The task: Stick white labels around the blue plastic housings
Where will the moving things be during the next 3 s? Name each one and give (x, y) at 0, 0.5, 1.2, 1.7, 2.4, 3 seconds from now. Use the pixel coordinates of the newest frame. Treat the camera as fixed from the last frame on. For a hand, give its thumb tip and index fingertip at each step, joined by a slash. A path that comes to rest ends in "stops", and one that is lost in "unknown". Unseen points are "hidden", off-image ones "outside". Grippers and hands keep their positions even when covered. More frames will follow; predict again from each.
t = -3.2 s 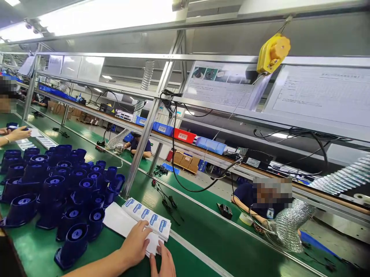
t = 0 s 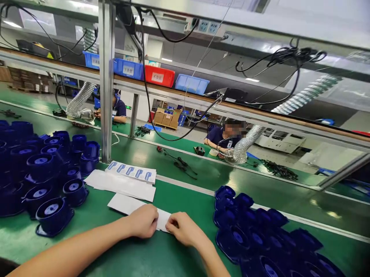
strip of blue and white labels on backing paper: (142, 211) (141, 212) (145, 213) (149, 216) (153, 216) (145, 216)
left hand: (154, 224)/(153, 228) (154, 224)/(152, 228) (143, 222)/(143, 225) (153, 227)/(152, 230) (146, 220)/(142, 224) (135, 219)/(134, 218)

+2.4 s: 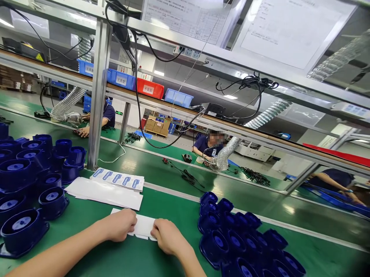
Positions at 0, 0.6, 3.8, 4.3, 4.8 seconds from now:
strip of blue and white labels on backing paper: (139, 225) (131, 225) hidden (128, 203) (128, 203)
single blue and white label: hidden hidden (194, 207) (155, 197) (158, 194)
left hand: (131, 229)/(127, 234) (120, 229)/(118, 228) unknown
right hand: (154, 231)/(155, 235) (154, 228)/(157, 237) (201, 247)/(196, 206) (159, 208)/(158, 203) unknown

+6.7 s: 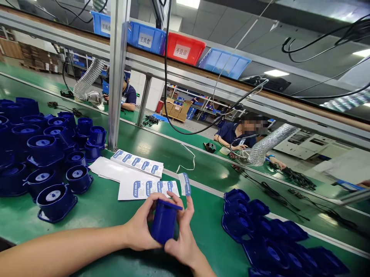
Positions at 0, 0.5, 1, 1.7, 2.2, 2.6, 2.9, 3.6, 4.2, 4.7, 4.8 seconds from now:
blue plastic housing: (165, 222) (164, 217) (158, 206) stops
single blue and white label: (185, 185) (184, 185) (185, 206) (168, 214) stops
left hand: (168, 248)/(167, 202) (161, 230)/(173, 207) (159, 222)/(160, 191) (158, 218)/(161, 192) stops
right hand: (173, 242)/(185, 194) (164, 217)/(186, 193) (189, 209)/(192, 212) (172, 212)/(176, 218) stops

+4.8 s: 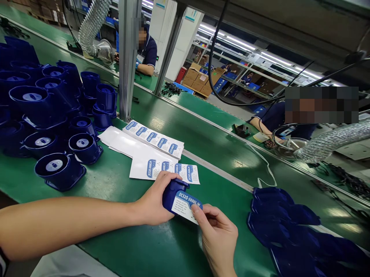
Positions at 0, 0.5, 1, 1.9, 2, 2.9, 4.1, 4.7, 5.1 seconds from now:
blue plastic housing: (175, 196) (174, 196) (175, 196) (174, 195) (174, 195) (175, 195) (181, 209) (181, 186) (203, 196)
single blue and white label: (187, 208) (190, 208) (187, 209) (187, 208) (187, 208) (187, 207) (189, 215) (193, 187) (209, 195)
left hand: (176, 211)/(184, 181) (175, 209)/(183, 181) (176, 210)/(183, 180) (176, 210)/(182, 180) (176, 211)/(182, 181) (176, 211)/(182, 180) (174, 219)/(192, 196) (192, 210)/(180, 170) (194, 210)/(183, 170)
right hand: (193, 207)/(197, 213) (196, 209)/(201, 214) (193, 209)/(198, 215) (192, 208)/(197, 213) (192, 207)/(197, 213) (191, 206)/(196, 213) (174, 216)/(189, 195) (193, 215)/(195, 183) (195, 213)/(202, 188)

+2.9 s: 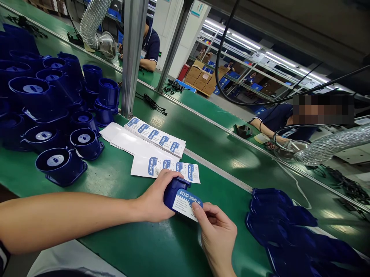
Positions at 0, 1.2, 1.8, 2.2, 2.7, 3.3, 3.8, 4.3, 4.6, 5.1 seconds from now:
blue plastic housing: (176, 194) (183, 207) (183, 185) (206, 196) (203, 200) (192, 208) (195, 211) (191, 214) (193, 216) (191, 220)
single blue and white label: (188, 205) (190, 214) (195, 186) (211, 194) (202, 197) (195, 208) (199, 213) (197, 219) (199, 220) (196, 225)
left hand: (177, 209)/(185, 179) (175, 217)/(195, 195) (194, 209)/(182, 169) (198, 209)/(186, 169) (199, 212)/(191, 172) (182, 220)/(191, 191) (186, 223)/(192, 198) (188, 235)/(187, 205) (191, 234)/(188, 207) (190, 237)/(194, 202)
right hand: (193, 205)/(197, 211) (176, 215)/(190, 194) (196, 214)/(197, 182) (197, 212)/(205, 187) (194, 218)/(204, 189) unknown

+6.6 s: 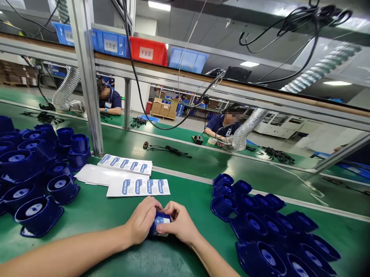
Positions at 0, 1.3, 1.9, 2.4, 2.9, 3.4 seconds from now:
blue plastic housing: (160, 223) (160, 226) (158, 230) (160, 233) (167, 211) (159, 207)
single blue and white label: (162, 225) (160, 229) (159, 236) (161, 239) (168, 215) (158, 211)
left hand: (156, 207)/(162, 214) (154, 210)/(160, 201) (154, 214)/(161, 205) (155, 223)/(164, 210) (148, 195)/(156, 188) (148, 195)/(155, 186)
right hand: (157, 231)/(172, 217) (150, 239)/(156, 223) (155, 224)/(157, 223) (171, 221)/(163, 214) (172, 206)/(163, 196) (168, 208)/(162, 190)

